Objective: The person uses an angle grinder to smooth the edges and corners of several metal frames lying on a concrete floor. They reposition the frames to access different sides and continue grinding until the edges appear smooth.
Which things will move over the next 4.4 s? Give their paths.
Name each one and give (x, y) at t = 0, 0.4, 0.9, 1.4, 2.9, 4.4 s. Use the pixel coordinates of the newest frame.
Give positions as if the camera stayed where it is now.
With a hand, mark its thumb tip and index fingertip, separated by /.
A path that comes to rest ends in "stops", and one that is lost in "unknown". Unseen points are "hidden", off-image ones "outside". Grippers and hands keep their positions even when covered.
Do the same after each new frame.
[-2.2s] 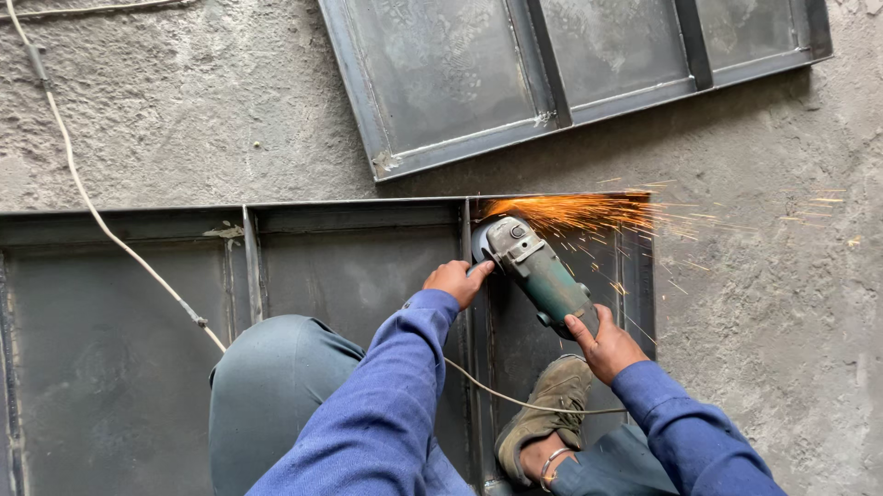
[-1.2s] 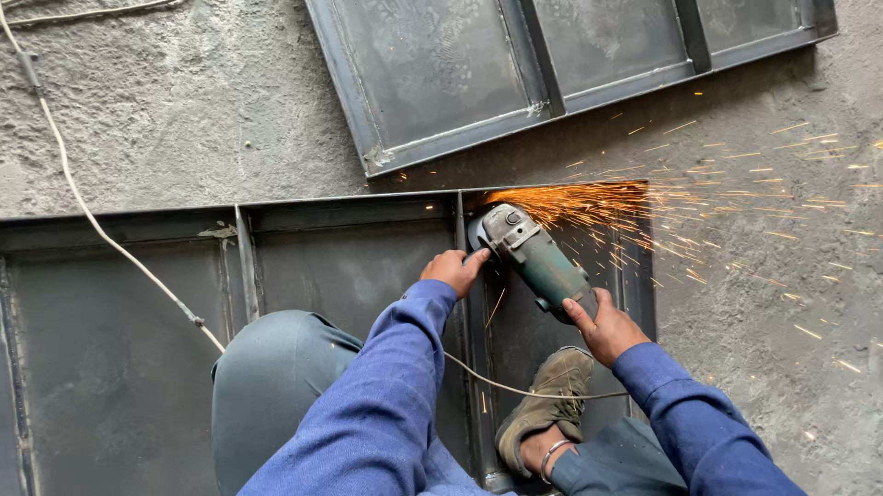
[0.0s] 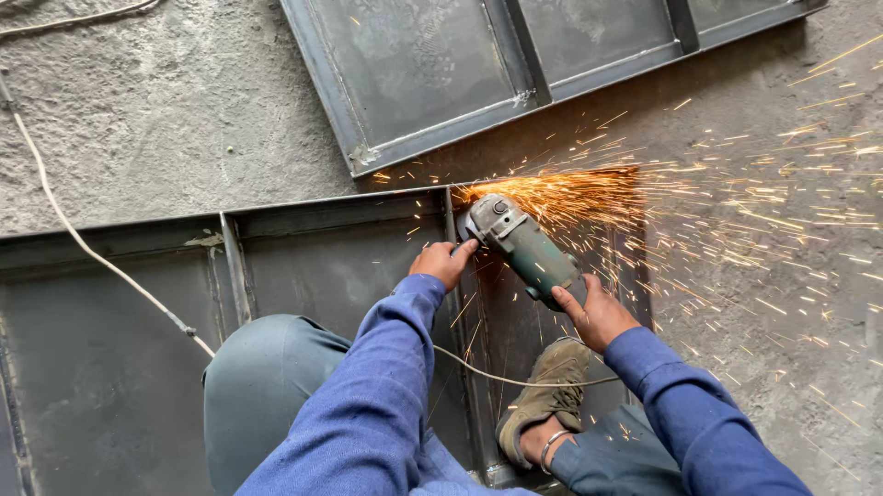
left hand: (476, 240)/(459, 255) (480, 251)/(459, 265) (492, 251)/(468, 261) (483, 245)/(463, 260) (477, 235)/(459, 254) (475, 237)/(453, 248)
right hand: (557, 291)/(590, 272) (561, 301)/(589, 284) (577, 307)/(597, 274) (567, 297)/(588, 263) (564, 288)/(589, 255) (559, 292)/(585, 259)

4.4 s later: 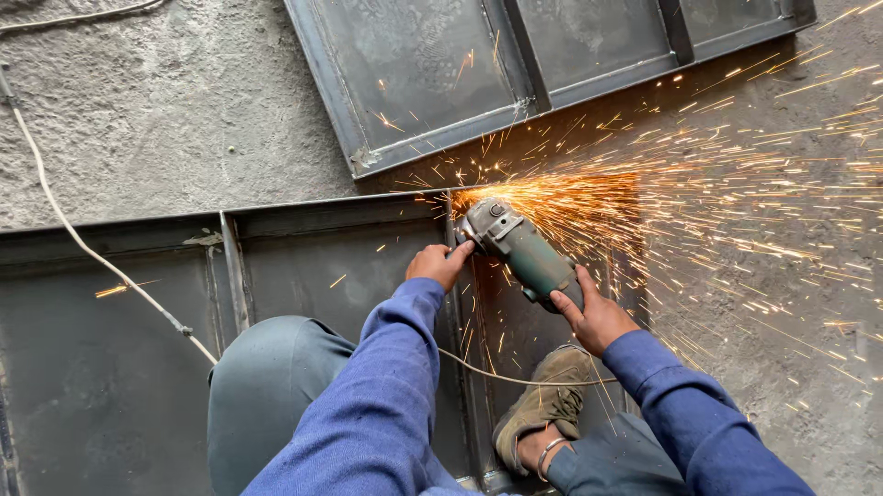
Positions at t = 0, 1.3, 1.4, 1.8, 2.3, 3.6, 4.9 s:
left hand: (474, 241)/(452, 252) (478, 245)/(456, 258) (474, 246)/(453, 261) (474, 244)/(455, 262) (474, 238)/(455, 257) (473, 247)/(458, 262) (480, 254)/(459, 272)

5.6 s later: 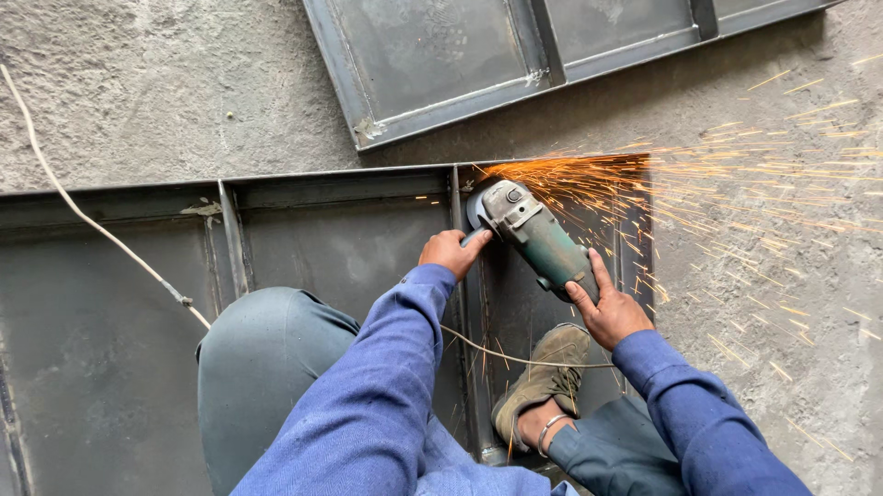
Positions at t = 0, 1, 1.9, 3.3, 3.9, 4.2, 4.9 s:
right hand: (571, 286)/(597, 248) (572, 282)/(604, 253) (571, 282)/(601, 254) (564, 288)/(594, 261) (561, 292)/(595, 263) (556, 294)/(590, 265) (577, 291)/(603, 266)

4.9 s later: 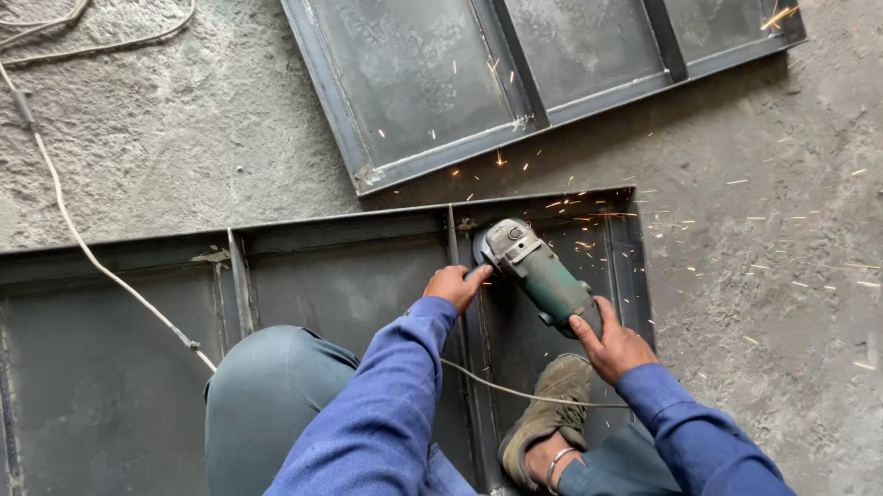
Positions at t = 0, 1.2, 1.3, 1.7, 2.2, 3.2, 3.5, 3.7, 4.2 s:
green angle grinder: (541, 277) (533, 269) (535, 270) (536, 270) (529, 263) (532, 264) (530, 269) (537, 273) (552, 270)
right hand: (576, 322)/(601, 295) (573, 319)/(596, 287) (570, 317)/(593, 284) (568, 314)/(593, 281) (563, 306)/(586, 276) (565, 309)/(593, 279) (563, 314)/(589, 286) (572, 317)/(595, 287) (594, 322)/(615, 281)

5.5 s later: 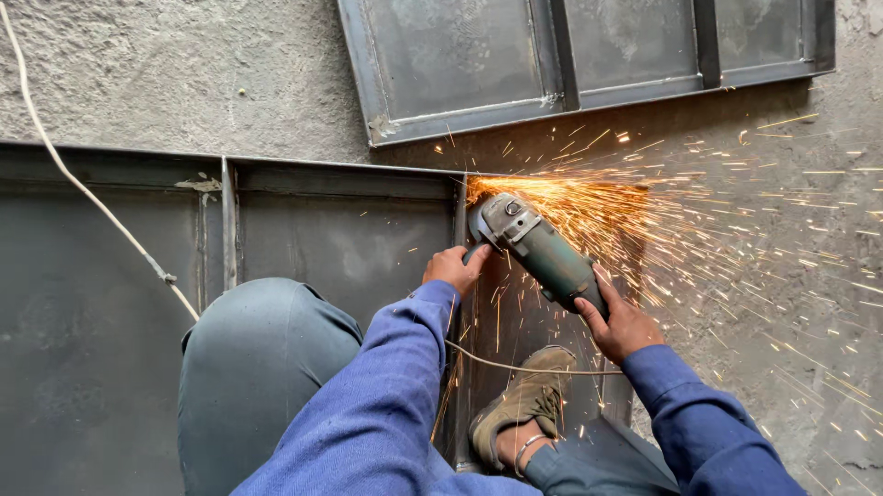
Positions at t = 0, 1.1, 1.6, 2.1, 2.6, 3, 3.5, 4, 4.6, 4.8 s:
green angle grinder: (541, 251) (538, 248) (535, 250) (532, 245) (528, 247) stops
left hand: (492, 243)/(469, 252) (492, 241)/(467, 250) (488, 239)/(464, 248) (483, 235)/(458, 248) (481, 235)/(454, 243) (480, 233)/(452, 241) (475, 231)/(448, 243) stops
right hand: (580, 304)/(599, 266) (575, 303)/(594, 262) (571, 302)/(590, 263) (565, 297)/(584, 258) (557, 301)/(578, 263) (557, 298)/(578, 261) (553, 297)/(575, 259) (550, 302)/(574, 264) stops

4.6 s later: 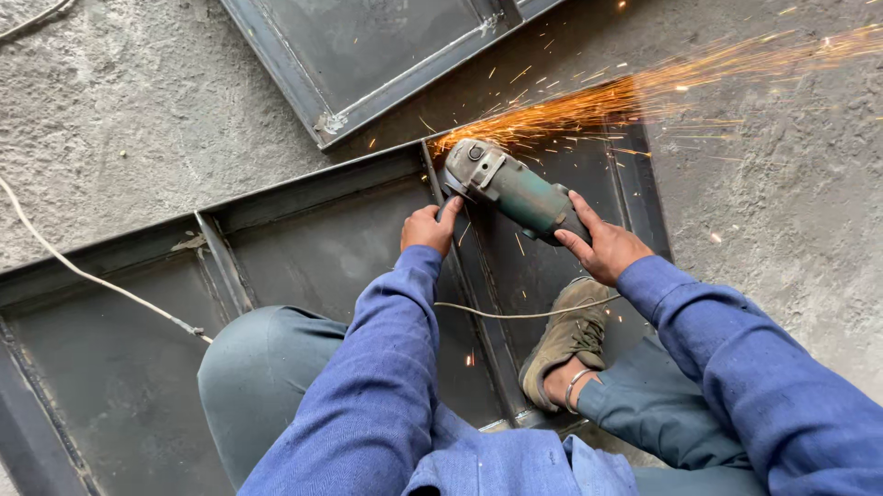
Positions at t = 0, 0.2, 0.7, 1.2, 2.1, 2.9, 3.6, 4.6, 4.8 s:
green angle grinder: (519, 190) (517, 189) (515, 189) (516, 191) (529, 208) (520, 199) (666, 252) (656, 261) (636, 270)
left hand: (461, 194)/(445, 217) (462, 195)/(445, 215) (461, 195)/(443, 215) (461, 197)/(446, 221) (478, 210)/(459, 229) (467, 201)/(450, 223) (567, 251)/(538, 272) (550, 266)/(523, 291) (544, 278)/(520, 297)
right hand: (562, 237)/(575, 188) (560, 237)/(576, 189) (558, 238)/(572, 188) (561, 237)/(575, 188) (574, 258)/(590, 213) (563, 248)/(579, 199) (716, 361)/(729, 339) (740, 353)/(748, 318) (735, 381)/(759, 324)

